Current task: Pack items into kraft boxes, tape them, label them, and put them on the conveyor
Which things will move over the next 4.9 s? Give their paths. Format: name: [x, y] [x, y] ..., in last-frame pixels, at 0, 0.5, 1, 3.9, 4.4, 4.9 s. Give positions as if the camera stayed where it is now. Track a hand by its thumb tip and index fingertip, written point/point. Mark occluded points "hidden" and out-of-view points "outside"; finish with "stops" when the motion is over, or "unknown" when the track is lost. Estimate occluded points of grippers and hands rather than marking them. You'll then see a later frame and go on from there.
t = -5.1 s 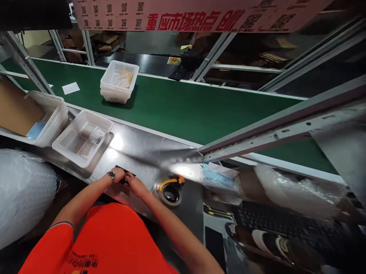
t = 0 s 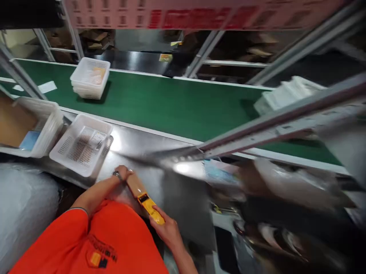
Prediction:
yellow tape dispenser: [150, 209] hidden hidden [178, 181] stops
small kraft box: [136, 187] [149, 197] hidden hidden hidden [130, 175]
white shipping label: [97, 139] [97, 139] [97, 139] hidden hidden [136, 188]
left hand: [134, 173]/[130, 175] [145, 200]/[160, 189] unknown

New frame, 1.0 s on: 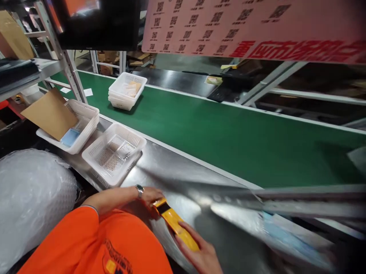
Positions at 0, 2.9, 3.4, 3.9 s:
white shipping label: [126, 151] hidden hidden [169, 215]

